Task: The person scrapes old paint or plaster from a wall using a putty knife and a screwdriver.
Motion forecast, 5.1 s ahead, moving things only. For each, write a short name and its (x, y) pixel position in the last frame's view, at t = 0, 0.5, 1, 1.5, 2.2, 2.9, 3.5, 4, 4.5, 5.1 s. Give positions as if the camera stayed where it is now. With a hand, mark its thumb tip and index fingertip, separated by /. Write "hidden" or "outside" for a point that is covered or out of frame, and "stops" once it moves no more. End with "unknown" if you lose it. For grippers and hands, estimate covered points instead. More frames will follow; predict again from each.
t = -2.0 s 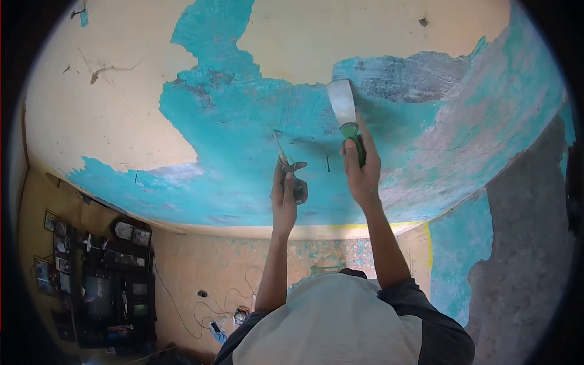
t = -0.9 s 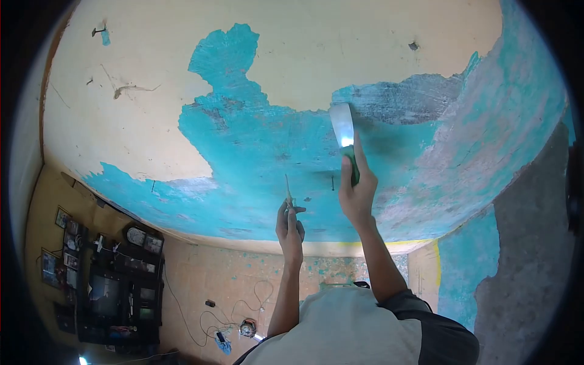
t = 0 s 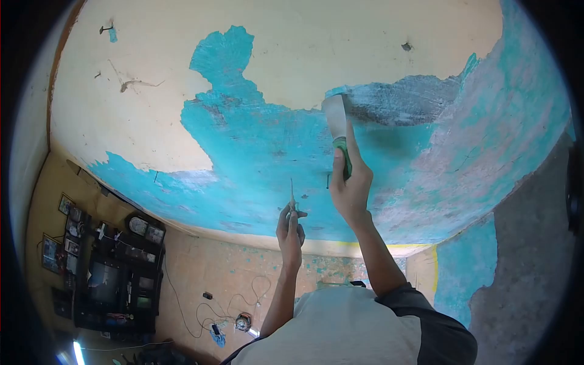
green-handled putty knife: (339, 136) (336, 134) (337, 109) (334, 134) (337, 134) (338, 149) (336, 140) (337, 153) (336, 132) (330, 133)
right hand: (340, 154)/(349, 124) (335, 151)/(347, 121) (337, 126)/(350, 97) (334, 152)/(346, 122) (337, 154)/(350, 121) (338, 161)/(350, 133) (337, 156)/(347, 126) (338, 164)/(349, 137) (339, 151)/(350, 123) (331, 147)/(343, 119)

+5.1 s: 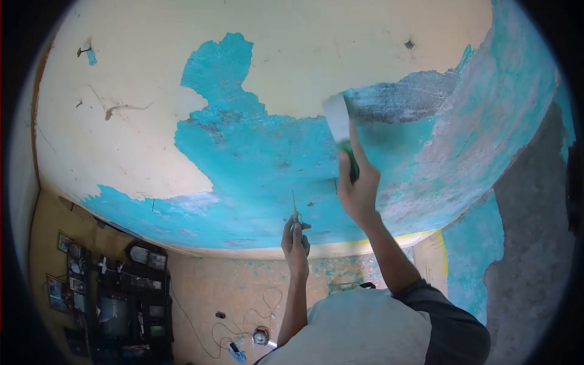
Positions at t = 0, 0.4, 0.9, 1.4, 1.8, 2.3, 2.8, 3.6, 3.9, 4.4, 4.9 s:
green-handled putty knife: (342, 140) (346, 146) (349, 148) (343, 139) (348, 134) (350, 151) (347, 142) (346, 135) (349, 131) (346, 135) (349, 136)
screwdriver: (296, 214) (292, 213) (301, 216) (301, 219) (304, 215) (305, 213) (307, 218) (307, 218) (307, 218) (299, 220) (310, 217)
left hand: (297, 224)/(298, 215) (294, 224)/(296, 216) (301, 227)/(302, 218) (301, 228)/(303, 220) (305, 225)/(307, 216) (306, 223)/(308, 215) (308, 228)/(310, 219) (309, 228)/(310, 219) (308, 228)/(309, 220) (300, 229)/(301, 221) (312, 228)/(313, 220)

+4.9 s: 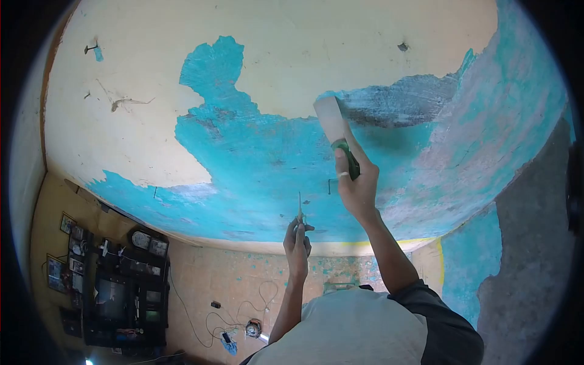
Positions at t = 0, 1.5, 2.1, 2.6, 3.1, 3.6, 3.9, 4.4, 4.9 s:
green-handled putty knife: (338, 139) (342, 109) (349, 134) (352, 134) (355, 136) (356, 135) (355, 137) (346, 110) (342, 133)
right hand: (339, 153)/(345, 125) (345, 124)/(348, 99) (354, 146)/(358, 122) (355, 145)/(358, 121) (360, 149)/(363, 124) (361, 145)/(364, 122) (360, 145)/(363, 122) (350, 123)/(355, 97) (342, 149)/(353, 120)

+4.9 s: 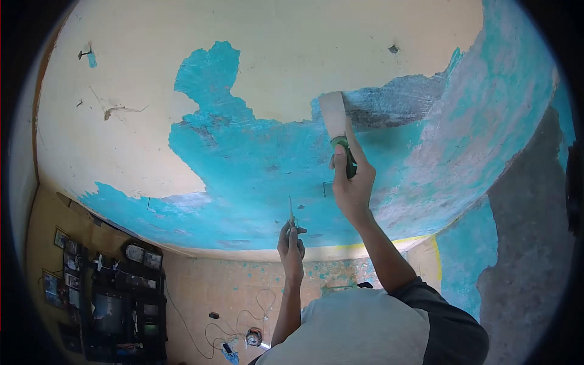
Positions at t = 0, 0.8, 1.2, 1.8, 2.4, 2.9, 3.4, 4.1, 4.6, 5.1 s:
green-handled putty knife: (338, 135) (337, 134) (338, 142) (341, 136) (341, 133) (349, 140) (343, 132) (329, 134) (339, 141) (331, 131)
right hand: (338, 150)/(347, 121) (339, 147)/(346, 122) (342, 155)/(348, 128) (345, 150)/(351, 127) (347, 145)/(348, 120) (351, 150)/(353, 126) (350, 146)/(353, 121) (332, 149)/(336, 122) (341, 152)/(346, 127) (334, 144)/(338, 118)

